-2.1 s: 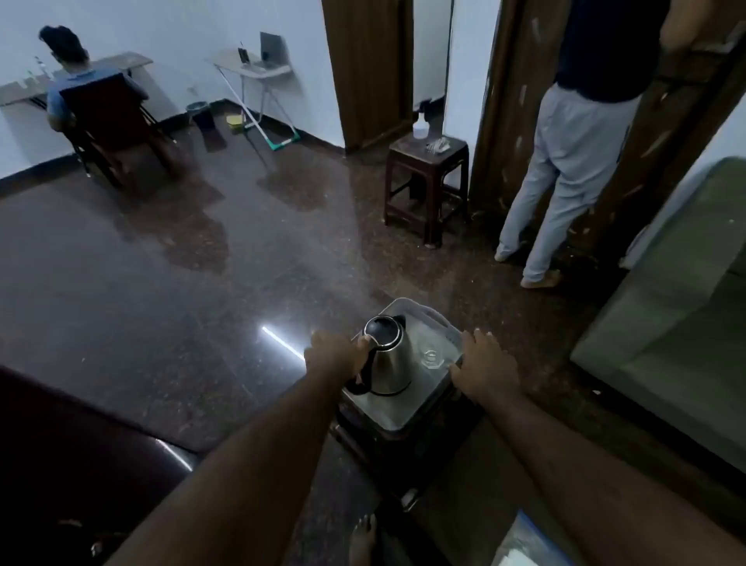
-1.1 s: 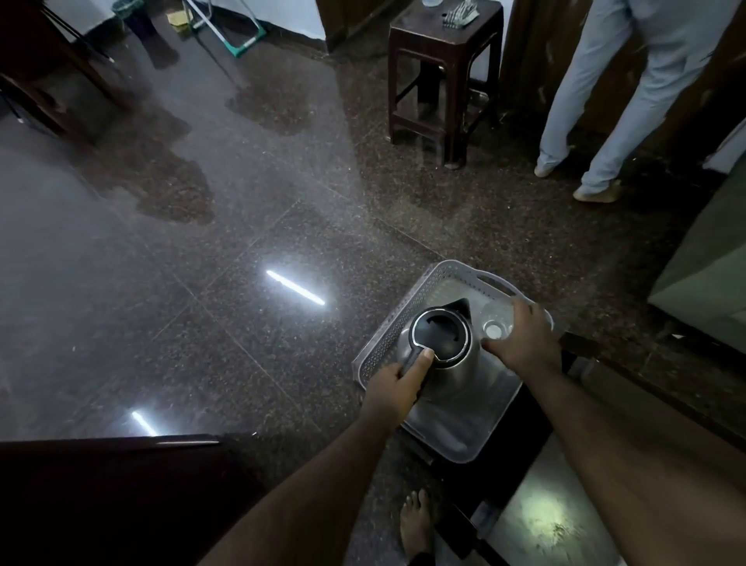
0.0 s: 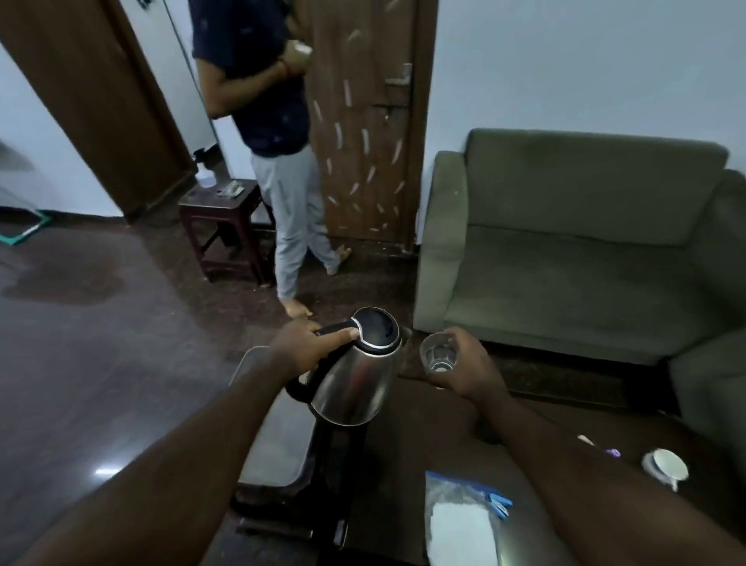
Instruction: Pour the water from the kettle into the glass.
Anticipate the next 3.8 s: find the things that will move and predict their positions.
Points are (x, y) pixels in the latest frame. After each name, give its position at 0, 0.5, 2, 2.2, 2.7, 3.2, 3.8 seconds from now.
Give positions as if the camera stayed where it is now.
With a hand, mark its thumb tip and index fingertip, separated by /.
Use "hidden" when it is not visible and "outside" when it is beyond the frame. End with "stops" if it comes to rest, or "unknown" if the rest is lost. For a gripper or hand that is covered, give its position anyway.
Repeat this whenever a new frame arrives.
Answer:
steel electric kettle: (356, 371) (420, 368) (423, 361) (421, 360) (413, 358) (414, 358) (414, 374)
clear drinking glass: (439, 354) (489, 366) (496, 379) (495, 380) (493, 382) stops
left hand: (359, 333)/(329, 354) (458, 333)/(405, 340) (491, 341)/(431, 324) (490, 340)/(433, 321) (482, 335)/(427, 316) (481, 337)/(427, 317) (465, 345)/(407, 338)
right hand: (428, 382)/(440, 340) (475, 389)/(488, 348) (482, 401)/(497, 371) (482, 403)/(498, 372) (480, 402)/(494, 374) (478, 403)/(491, 375) (476, 400)/(490, 369)

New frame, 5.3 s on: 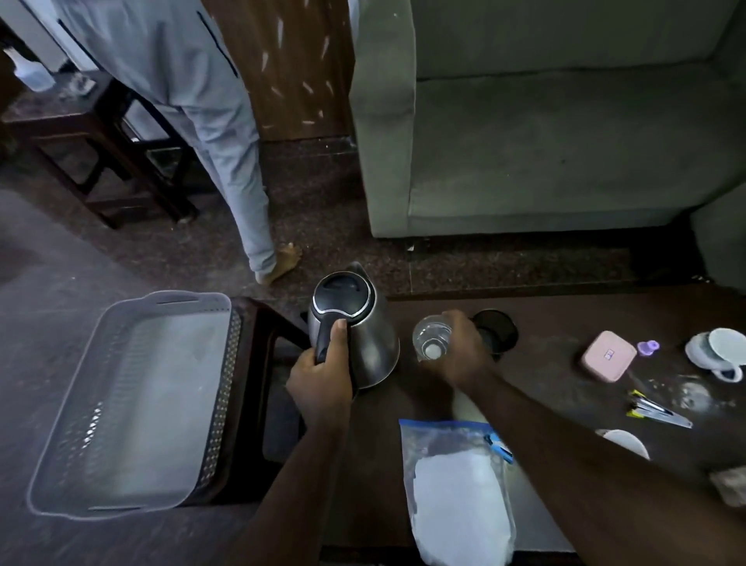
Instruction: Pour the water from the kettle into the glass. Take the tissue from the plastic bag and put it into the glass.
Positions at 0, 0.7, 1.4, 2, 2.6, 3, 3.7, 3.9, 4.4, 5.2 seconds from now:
clear zip bag with blue seal: (457, 492) (457, 492) (457, 492) (455, 499) (472, 406) (462, 412) (454, 420) (458, 426) (459, 435) (439, 432)
white tissue stack: (460, 509) (460, 509) (460, 509) (461, 516) (462, 413) (451, 416) (440, 425) (446, 434) (448, 440) (509, 423)
left hand: (335, 322)/(340, 353) (343, 326)/(350, 353) (355, 343)/(346, 365) (426, 480)/(406, 467) (447, 414)/(436, 402) (430, 410)/(419, 390) (424, 415)/(416, 403) (435, 438)/(424, 409) (438, 442)/(433, 412) (415, 436)/(408, 416)
right hand: (419, 364)/(442, 318) (415, 366)/(440, 316) (437, 386)/(457, 341) (462, 449)/(456, 433) (512, 396)/(520, 392) (509, 400)/(510, 383) (501, 405)/(484, 404) (494, 407)/(480, 397) unknown

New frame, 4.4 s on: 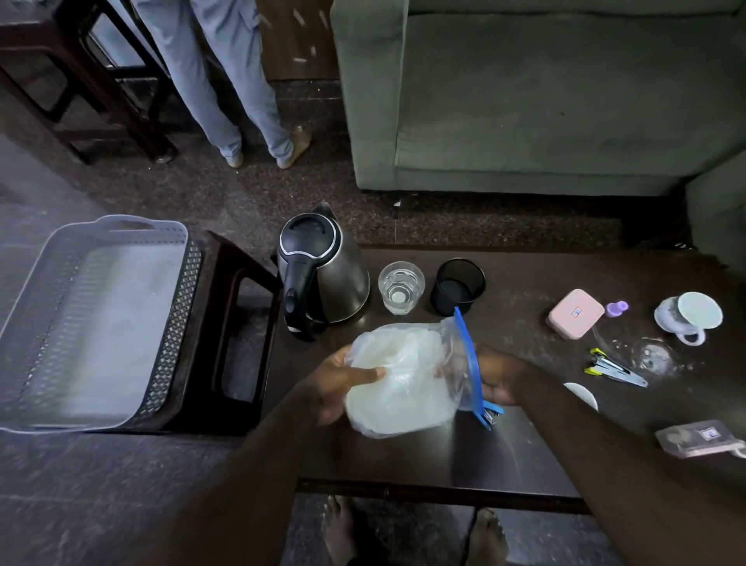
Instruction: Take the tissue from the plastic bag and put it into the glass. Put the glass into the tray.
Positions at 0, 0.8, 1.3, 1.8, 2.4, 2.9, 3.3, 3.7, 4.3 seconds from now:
clear zip bag with blue seal: (411, 376) (395, 375) (387, 376) (388, 364) stops
white tissue stack: (400, 379) (466, 369) (512, 350) (464, 323) (473, 345) (489, 255) (455, 279) (473, 273) (462, 279)
left hand: (388, 380)/(389, 353) (370, 376)/(367, 358) (373, 373)/(319, 373) (456, 323)/(449, 302) (451, 332)/(455, 338) (460, 301)/(463, 274) (435, 329)/(455, 302) (486, 280)/(489, 261) (592, 367)/(597, 275)

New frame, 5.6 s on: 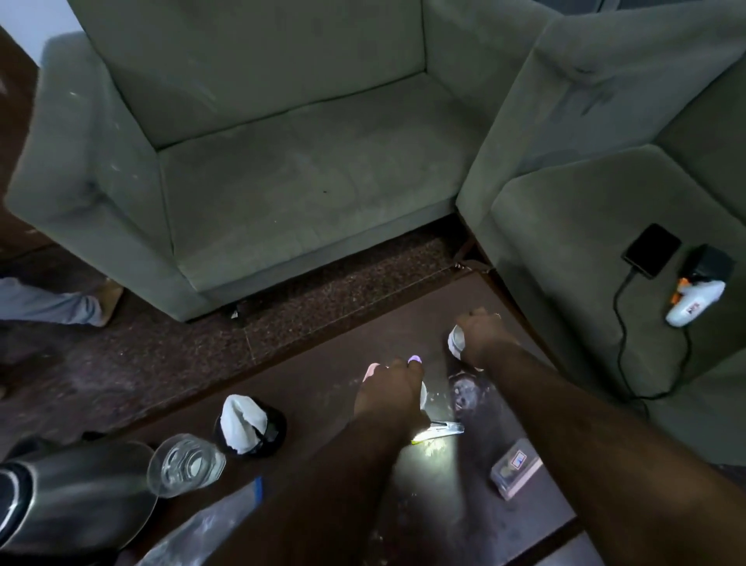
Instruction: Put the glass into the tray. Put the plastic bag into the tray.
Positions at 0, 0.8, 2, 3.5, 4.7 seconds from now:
clear zip bag with blue seal: (207, 528) (207, 528) (207, 528) (207, 528) outside
white mug: (420, 394) (75, 362) outside outside outside
white mug: (459, 342) (188, 318) outside outside outside
left hand: (421, 413)/(419, 359) (50, 403)/(50, 348) outside outside outside
right hand: (457, 345)/(458, 331) (146, 359)/(175, 299) outside outside/(57, 494) outside

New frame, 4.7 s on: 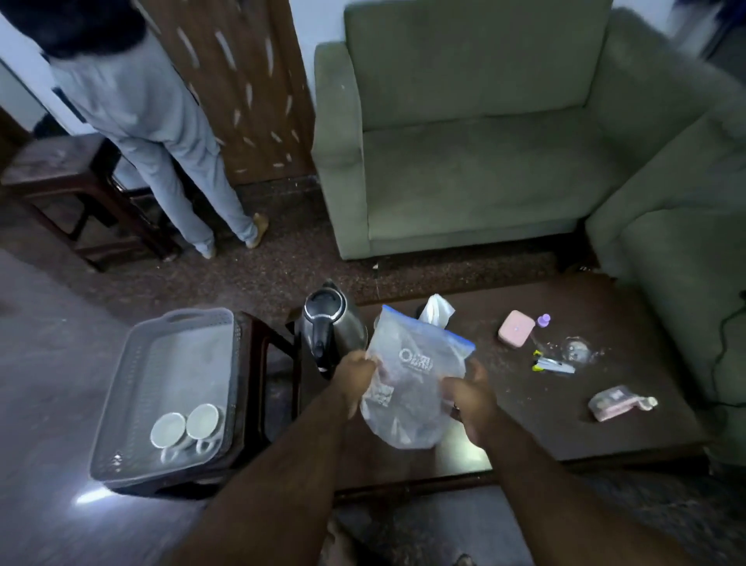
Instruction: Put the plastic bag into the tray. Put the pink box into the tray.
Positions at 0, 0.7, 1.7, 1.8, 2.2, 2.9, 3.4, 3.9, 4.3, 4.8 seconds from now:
clear zip bag with blue seal: (413, 379) (281, 335) (201, 352) (209, 356) (208, 352) stops
left hand: (373, 368)/(385, 375) (226, 348)/(228, 330) (180, 378)/(174, 378) (198, 384)/(179, 369) (202, 376)/(209, 366) (354, 230)/(342, 163) (550, 287)/(558, 197) (632, 300)/(638, 212) (649, 288)/(645, 215) (575, 308)/(586, 264)
right hand: (440, 384)/(447, 358) (320, 307)/(321, 299) (182, 316)/(182, 316) (192, 321)/(192, 323) (210, 340)/(201, 334) (377, 234)/(423, 170) (637, 317)/outside outside (736, 357)/outside (659, 396)/(694, 365)

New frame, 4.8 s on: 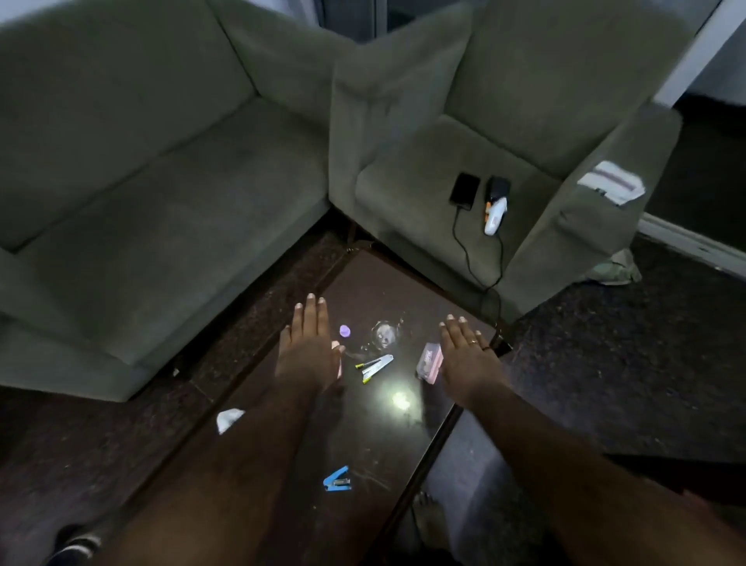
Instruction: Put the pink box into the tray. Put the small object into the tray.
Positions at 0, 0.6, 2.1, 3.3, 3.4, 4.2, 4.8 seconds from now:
pink box: (338, 362) (328, 349) outside outside outside outside hidden
clear box with pink lid: (430, 363) (421, 364) outside outside outside outside outside
left hand: (339, 344)/(317, 297) (347, 366)/(342, 345) outside outside outside outside (137, 539)/(46, 496)
right hand: (443, 366)/(446, 319) (420, 380)/(422, 350) outside outside outside outside (229, 492)/(231, 403)

